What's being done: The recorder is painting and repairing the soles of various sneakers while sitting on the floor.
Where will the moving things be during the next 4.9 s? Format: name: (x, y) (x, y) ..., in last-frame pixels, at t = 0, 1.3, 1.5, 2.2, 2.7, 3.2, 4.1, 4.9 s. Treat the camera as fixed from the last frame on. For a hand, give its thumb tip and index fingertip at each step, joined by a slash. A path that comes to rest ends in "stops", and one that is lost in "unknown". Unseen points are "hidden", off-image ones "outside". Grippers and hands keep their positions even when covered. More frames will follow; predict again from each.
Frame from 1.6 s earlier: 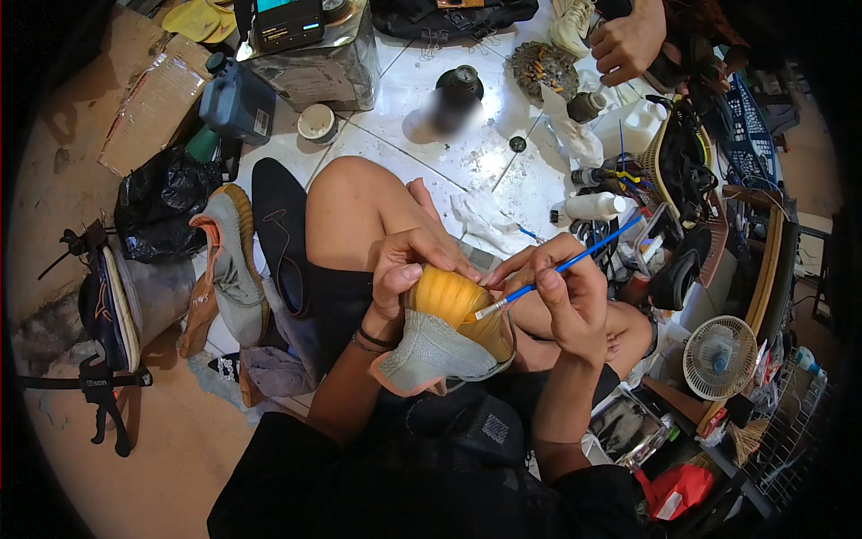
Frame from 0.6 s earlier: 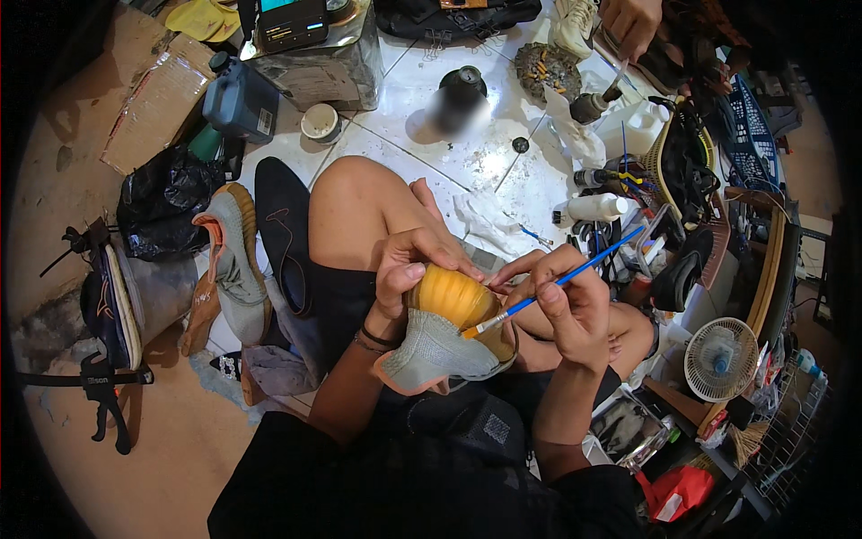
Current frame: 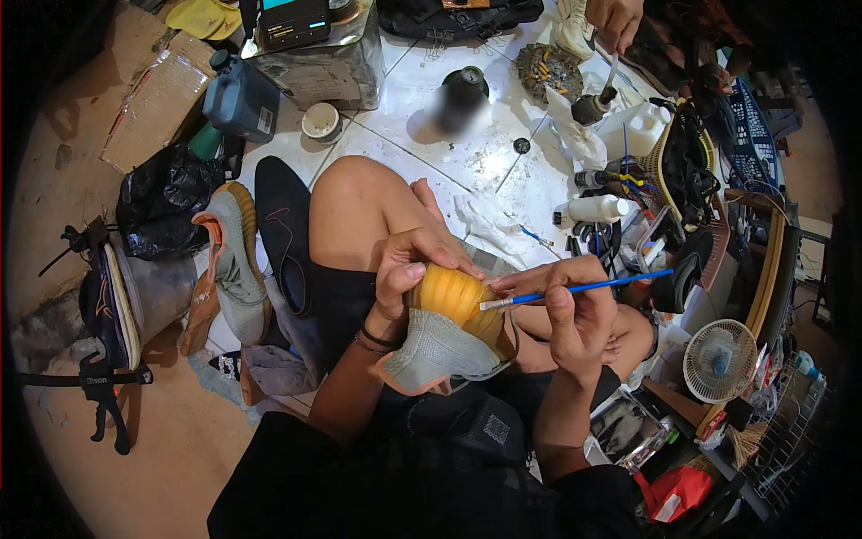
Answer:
gray knit sneaker with amber sole: (442, 337) (448, 337) (448, 341) (440, 328) (497, 364) (482, 380) (540, 484) (492, 364)
blue-handled paintbrush: (572, 290) (575, 318) (571, 331) (542, 366) (633, 412) (670, 468) (628, 421) (597, 380)
left hand: (410, 272)/(445, 267) (406, 276)/(438, 270) (398, 268)/(431, 268) (325, 182)/(387, 152) (286, 195)/(506, 142) (276, 192)/(469, 197) (388, 387)/(664, 440) (345, 269)/(391, 261)
right hand: (548, 289)/(539, 285) (561, 307)/(558, 300) (563, 327)/(556, 318) (541, 363)/(522, 348) (614, 422)/(625, 381) (653, 497)/(635, 470) (584, 444)/(605, 439) (555, 362)/(595, 336)

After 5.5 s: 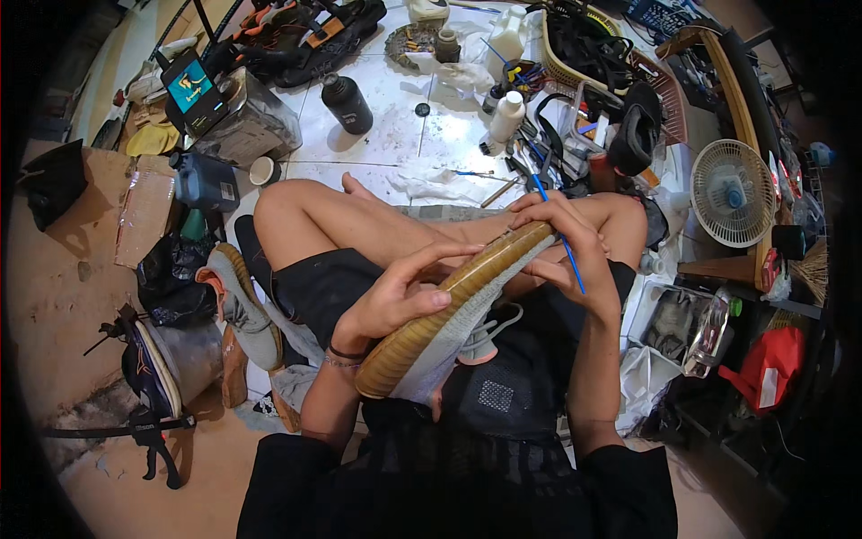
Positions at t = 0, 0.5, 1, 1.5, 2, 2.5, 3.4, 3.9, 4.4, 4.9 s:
gray knit sneaker with amber sole: (447, 313) (436, 312) (426, 309) (425, 315) (415, 321) (434, 301) (414, 290) (402, 282) (391, 282) (395, 284)
blue-handled paintbrush: (558, 226) (536, 224) (521, 223) (519, 227) (509, 228) (537, 219) (482, 185) (474, 239) (464, 237) (455, 233)
left hand: (447, 297)/(474, 246) (434, 273)/(457, 253) (440, 255)/(468, 189) (408, 289)/(416, 197) (452, 265)/(468, 191) (451, 285)/(453, 239) (408, 205)/(402, 182) (376, 201)/(380, 184) (407, 178)/(416, 175) (409, 190)/(418, 179)
right hand: (520, 268)/(521, 224) (507, 269)/(508, 224) (497, 269)/(501, 227) (492, 275)/(496, 234) (479, 285)/(480, 236) (475, 285)/(491, 227) (431, 196)/(437, 173) (430, 240)/(418, 224) (413, 249)/(409, 231) (419, 231)/(414, 230)

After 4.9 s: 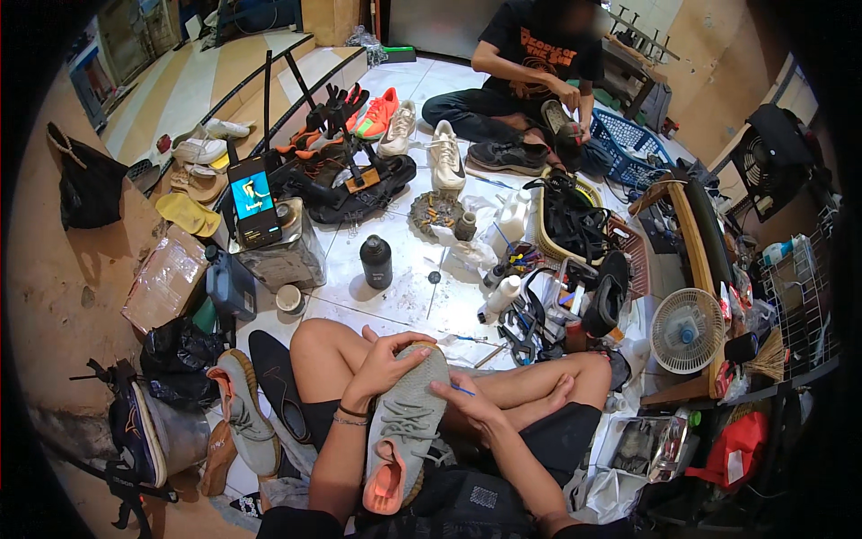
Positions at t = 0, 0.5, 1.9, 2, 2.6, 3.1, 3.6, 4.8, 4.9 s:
gray knit sneaker with amber sole: (405, 424) (404, 423) (405, 420) (405, 420) (359, 414) (490, 436) (530, 434) (513, 454) (515, 455)
blue-handled paintbrush: (458, 388) (460, 392) (471, 345) (472, 341) (542, 388) (494, 400) (486, 417) (484, 408) (484, 409)
left hand: (429, 352)/(435, 343) (422, 351)/(434, 343) (427, 356)/(435, 341) (427, 356)/(435, 341) (310, 331)/(334, 293) (373, 349)/(419, 311) (383, 340)/(446, 315) (421, 359)/(467, 330) (431, 373)/(472, 329)
right hand: (430, 385)/(422, 382) (427, 388)/(422, 375) (454, 339)/(449, 344) (456, 338)/(451, 342) (530, 375)/(509, 373) (466, 428)/(469, 394) (450, 453)/(459, 425) (465, 421)/(471, 417) (465, 421)/(471, 416)

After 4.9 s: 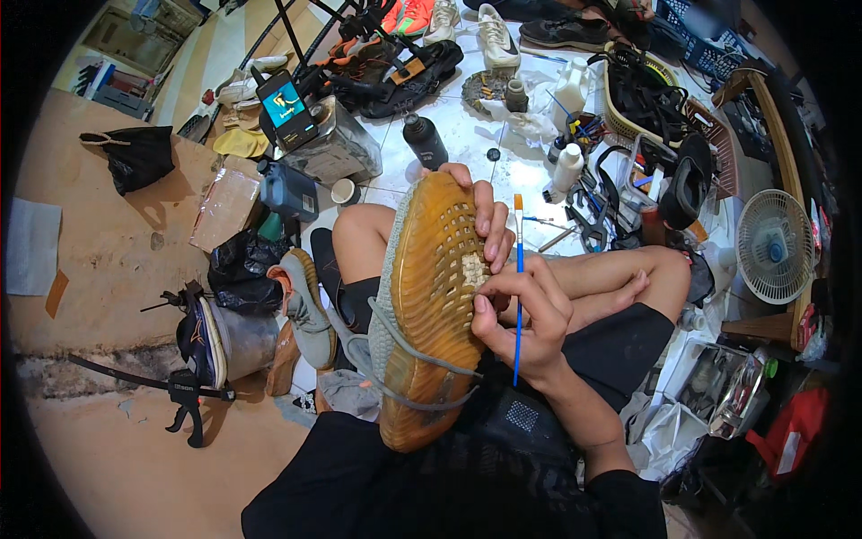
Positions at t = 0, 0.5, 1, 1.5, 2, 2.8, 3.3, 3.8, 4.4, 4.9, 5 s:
gray knit sneaker with amber sole: (428, 310) (390, 326) (351, 393) (355, 380) stops
blue-handled paintbrush: (519, 288) (549, 278) (465, 276) (469, 283) (457, 269) (528, 205) stops
black slip-on shoe: (687, 183) (687, 183) (687, 183) (687, 183) (687, 183) (687, 183) (687, 182) (654, 249) (551, 365) (553, 332) (544, 311)
left hand: (420, 225)/(477, 177) (391, 210)/(427, 213) (332, 331)/(330, 336) (352, 350)/(352, 353) (338, 328)/(333, 325) (479, 211)/(481, 209) (489, 219)/(493, 212) (527, 226)/(543, 222) (527, 375)/(560, 316) (535, 324)/(558, 276) (525, 300)/(550, 265)
right hand: (485, 297)/(489, 290) (521, 285)/(519, 280) (457, 306)/(457, 253) (463, 315)/(458, 258) (451, 304)/(453, 248) (643, 218)/(646, 196) (669, 216)/(688, 222) (606, 337)/(641, 338) (597, 452)/(644, 376) (594, 234)/(605, 199) (581, 218)/(594, 190)

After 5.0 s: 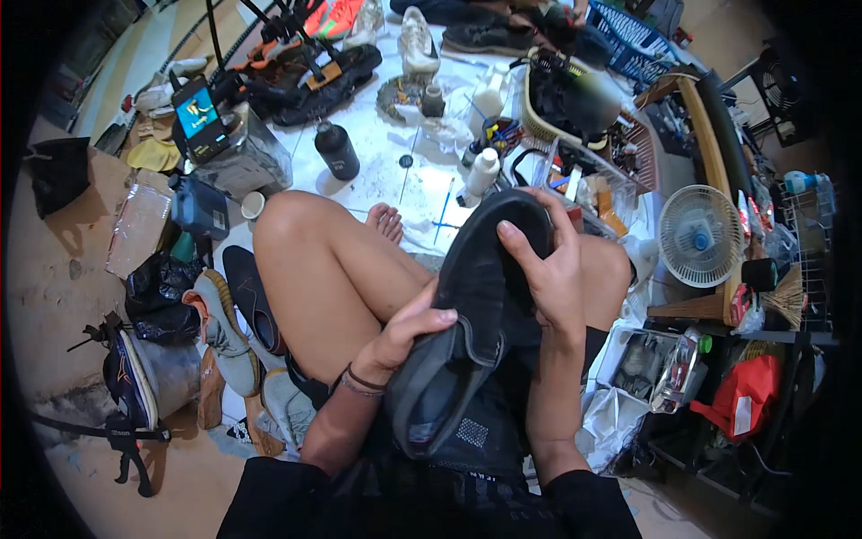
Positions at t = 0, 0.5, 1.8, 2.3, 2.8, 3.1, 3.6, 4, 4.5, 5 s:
black slip-on shoe: (469, 321) (460, 293) (462, 326) (451, 315) stops
wooden-handled awl: (471, 245) (471, 245) (471, 245) (481, 215) (492, 181) (499, 158) (538, 174) (518, 179) stops
left hand: (449, 313)/(470, 273) (456, 283)/(465, 260) (463, 294)/(473, 280) (463, 189)/(479, 186) (469, 210)/(479, 197) (439, 184)/(445, 167) (449, 179)/(459, 164) (477, 212)/(472, 230) (473, 219)/(489, 226) (466, 233)/(478, 220)
right hand: (503, 226)/(515, 196) (486, 221)/(496, 199) (514, 223)/(512, 224) (486, 253)/(477, 246) (468, 227)/(466, 214) (501, 167)/(504, 162) (537, 168)/(539, 168) (509, 180)/(517, 172) (504, 181)/(509, 174) (507, 185)/(512, 179)

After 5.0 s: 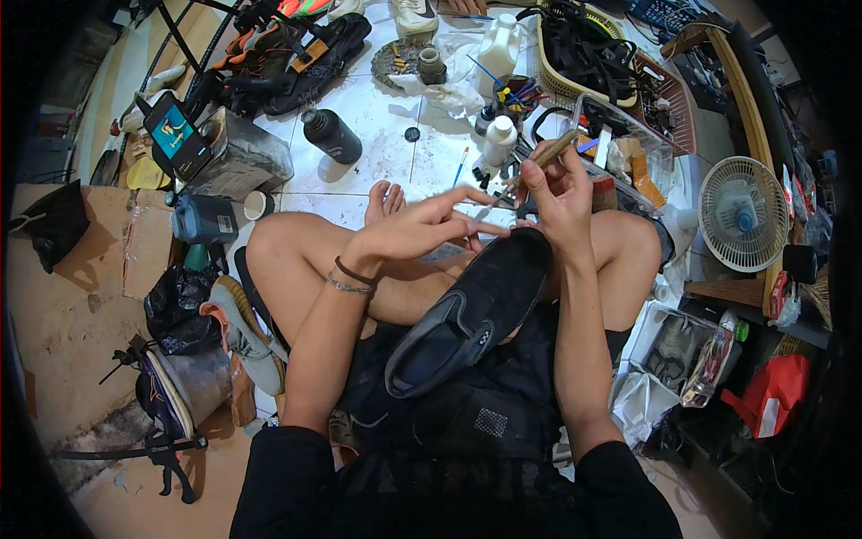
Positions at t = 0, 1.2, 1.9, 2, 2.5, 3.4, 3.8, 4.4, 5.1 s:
wooden-handled awl: (540, 160) (539, 162) (499, 174) (497, 173) (499, 175) (503, 178) (509, 180) (513, 172) (537, 168)
left hand: (480, 224)/(494, 204) (479, 203)/(479, 198) (478, 220)/(473, 216) (478, 222)/(472, 218) (476, 220)/(471, 217) (468, 223)/(466, 215) (454, 210)/(455, 215) (470, 232)/(466, 230) (463, 219)/(458, 226)
right hand: (524, 165)/(530, 156) (528, 160)/(529, 153) (492, 185)/(503, 179) (490, 185)/(504, 179) (492, 176)/(507, 170) (494, 174)/(496, 169) (504, 174)/(503, 168) (500, 172)/(506, 170) (524, 164)/(521, 156)

